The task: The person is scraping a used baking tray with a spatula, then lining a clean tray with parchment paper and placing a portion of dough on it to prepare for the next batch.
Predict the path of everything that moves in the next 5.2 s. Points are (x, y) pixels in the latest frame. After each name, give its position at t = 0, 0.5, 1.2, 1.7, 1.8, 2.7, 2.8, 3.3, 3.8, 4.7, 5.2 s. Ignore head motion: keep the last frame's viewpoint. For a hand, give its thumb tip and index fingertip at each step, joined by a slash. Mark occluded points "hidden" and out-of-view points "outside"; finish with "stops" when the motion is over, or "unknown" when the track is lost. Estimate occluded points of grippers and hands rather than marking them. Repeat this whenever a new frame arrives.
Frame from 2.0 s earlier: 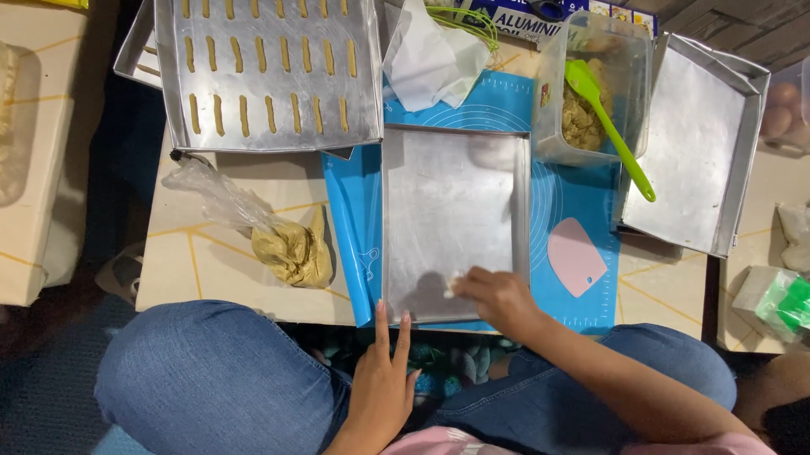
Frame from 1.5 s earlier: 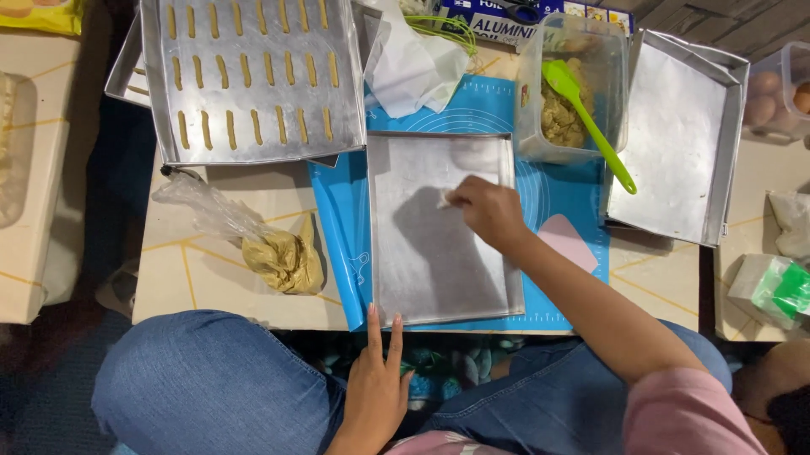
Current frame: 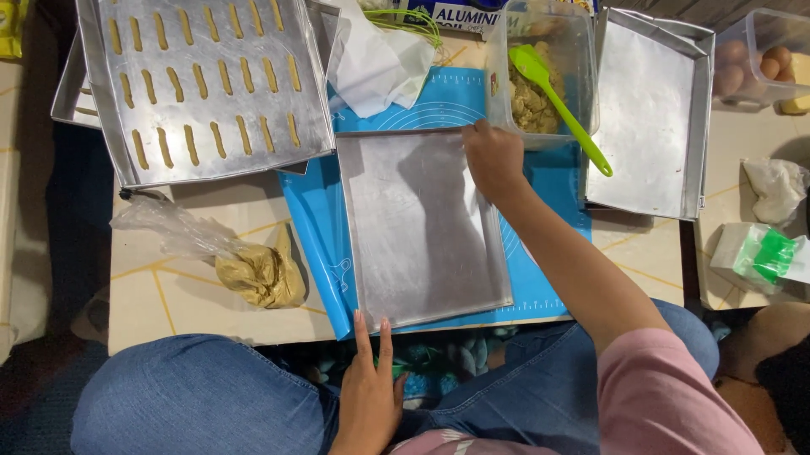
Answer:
small crumpled white tissue: hidden hidden (415, 229) (446, 110) stops
clear piping bag of dough: (242, 263) (242, 263) (242, 263) (242, 263) (242, 263) (276, 276) (283, 293) (473, 214) (456, 233) (448, 242) (445, 241)
pink dough scraper: (549, 234) (549, 234) (549, 234) (549, 234) (549, 234) (549, 234) (549, 234) (549, 234) (549, 234) (550, 236) (567, 244)
left hand: (400, 380)/(382, 319) (403, 374)/(379, 316) (401, 363)/(362, 310) (408, 369)/(377, 317) (407, 370)/(379, 318) (235, 269)/(232, 275) (258, 270)/(255, 281) (447, 234)/(447, 249) (426, 286)/(433, 286) (423, 301)/(423, 279) (435, 301)/(407, 268)
right hand: (479, 142)/(477, 144) (489, 242)/(486, 241) (408, 225)/(411, 222) (452, 123)/(442, 115) (456, 128)/(448, 119) (463, 195)/(451, 192) (466, 200)/(454, 199) (510, 180)/(446, 180) (470, 183)/(458, 170) (557, 224)/(574, 205) (559, 266)/(586, 245)

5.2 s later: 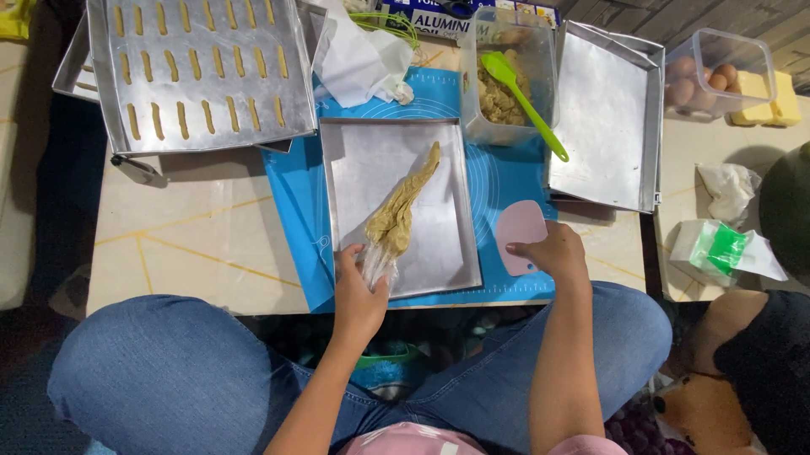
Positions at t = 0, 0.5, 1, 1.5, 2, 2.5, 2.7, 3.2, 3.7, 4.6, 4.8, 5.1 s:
clear piping bag of dough: (394, 219) (394, 207) (389, 212) (388, 214) (376, 206) (386, 212) (389, 210) (384, 215) (381, 210) (386, 203) (386, 205) (380, 200)
pink dough scraper: (521, 236) (452, 235) (449, 246) (383, 257) (378, 246) (444, 227) (419, 268) (386, 258) (392, 259) (397, 257) (440, 236) (500, 207)
left hand: (384, 276)/(359, 246) (386, 275)/(374, 240) (387, 267)/(367, 259) (379, 266)/(376, 282) (375, 277)/(378, 271) (399, 286)/(390, 265) (384, 276)/(384, 274) (386, 282)/(393, 280) (405, 289)/(397, 264) (418, 323)/(408, 266) (422, 312)/(399, 263) (402, 249)/(353, 206)
right hand: (510, 253)/(536, 235) (452, 251)/(453, 212) (444, 248)/(466, 216) (397, 266)/(388, 265) (394, 242)/(384, 243) (450, 236)/(448, 223) (420, 269)/(409, 262) (405, 258)/(396, 257) (408, 264)/(401, 261) (409, 259)/(402, 256) (443, 239)/(435, 233) (472, 236)/(491, 198)

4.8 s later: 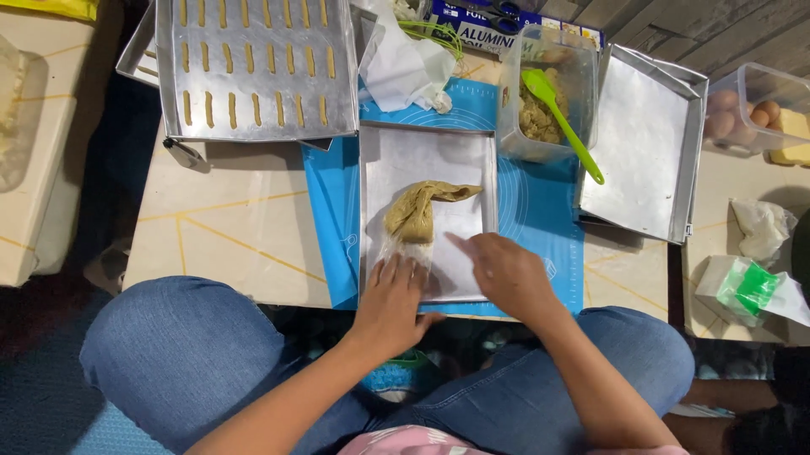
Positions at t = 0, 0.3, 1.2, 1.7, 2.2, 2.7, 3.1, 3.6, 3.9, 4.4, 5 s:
clear piping bag of dough: (413, 210) (407, 205) (408, 222) (417, 222) (436, 220) (446, 223) (456, 231) (433, 218) (407, 213) (416, 220) (422, 224)
pink dough scraper: (464, 245) (527, 221) stops
left hand: (440, 321)/(419, 269) (424, 255)/(379, 208) (406, 268)/(413, 253) (410, 273)/(416, 271) (421, 282)/(417, 289) (423, 293)/(418, 297) (423, 302)/(418, 307) (406, 274)/(413, 278) (400, 254)/(401, 250) (400, 269)/(401, 285) (407, 280)/(406, 286)
right hand: (470, 250)/(462, 243) (496, 248)/(519, 211) (422, 243)/(401, 175) (394, 224)/(399, 225) (425, 222)/(416, 209) (438, 214)/(432, 210) (474, 198)/(449, 206) (485, 190)/(423, 174) (385, 255)/(378, 202) (385, 226)/(395, 221) (405, 224)/(387, 206)

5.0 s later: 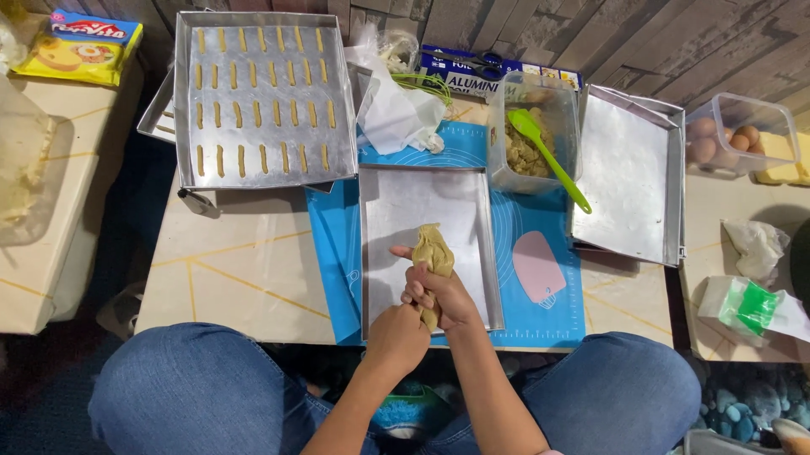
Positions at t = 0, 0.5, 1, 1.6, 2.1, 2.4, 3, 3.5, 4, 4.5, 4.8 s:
clear piping bag of dough: (432, 265) (439, 265) (453, 257) (460, 255) (429, 251) (432, 247) (435, 248) (439, 242) (432, 236) stops
left hand: (418, 322)/(417, 328) (424, 325)/(418, 336) (434, 337)/(424, 345) (433, 344)/(427, 351) (424, 294)/(429, 313) (424, 295)/(431, 323) (400, 289)/(401, 265) (415, 273)/(415, 271) (395, 275)/(404, 258) (436, 341)/(425, 294) (429, 341)/(429, 297)
right hand: (415, 266)/(396, 248) (434, 248)/(423, 260) (451, 240)/(443, 258) (473, 240)/(451, 235) (426, 273)/(403, 263) (425, 272)/(407, 266) (432, 285)/(446, 246) (435, 209)/(460, 210) (453, 208)/(475, 178) (523, 285)/(557, 247) (539, 273)/(557, 257)

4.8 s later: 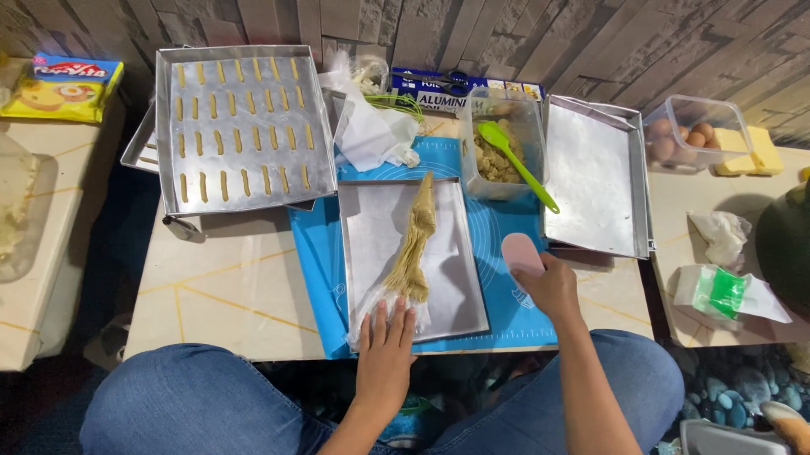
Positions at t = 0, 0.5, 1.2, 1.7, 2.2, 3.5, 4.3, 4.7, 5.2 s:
pink dough scraper: (523, 258) (487, 274) (394, 303) (422, 288) (400, 302) (404, 288) (458, 261) (456, 281) (425, 301)
left hand: (415, 353)/(411, 309) (403, 353)/(413, 314) (407, 353)/(411, 322) (410, 326)/(396, 302) (394, 321)/(400, 324) (404, 326)/(407, 326) (414, 308)/(392, 293) (409, 316)/(409, 322) (425, 318)/(404, 312)
right hand: (516, 277)/(532, 260) (508, 265)/(472, 246) (418, 313)/(409, 300) (435, 294)/(434, 285) (415, 300)/(413, 298) (416, 288)/(420, 290) (465, 271)/(464, 260) (467, 292)/(461, 279) (434, 308)/(429, 302)

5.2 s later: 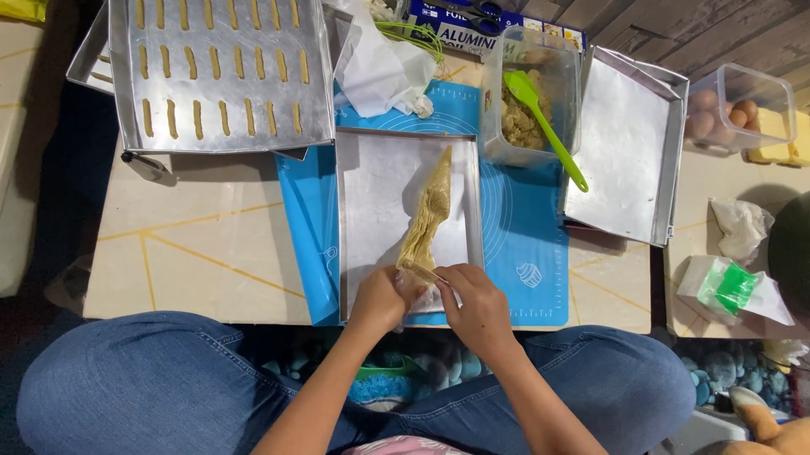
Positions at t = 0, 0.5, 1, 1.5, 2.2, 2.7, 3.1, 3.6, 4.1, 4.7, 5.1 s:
clear piping bag of dough: (424, 227) (426, 228) (423, 223) (419, 229) (415, 226) (416, 227) (413, 230) (400, 228) (407, 227) (415, 224) (416, 228)
pink dough scraper: (429, 273) (435, 252) (413, 240) (454, 220) (508, 248) stops
left hand: (425, 288)/(401, 278) (418, 283)/(410, 288) (417, 280)/(411, 276) (409, 285)/(408, 273) (408, 262)/(412, 273) (406, 278)/(416, 286) (380, 264)/(395, 278) (403, 290)/(411, 286) (408, 307)/(410, 320) (415, 318)/(407, 335) (413, 329)/(408, 336)
right hand: (437, 281)/(432, 274) (437, 259)/(436, 259) (421, 241)/(423, 240) (457, 227)/(458, 225) (435, 267)/(407, 276) (415, 248)/(411, 281) (412, 260)/(403, 278) (390, 258)/(396, 279) (401, 272)/(385, 247) (415, 244)/(401, 255) (439, 236)/(411, 254)

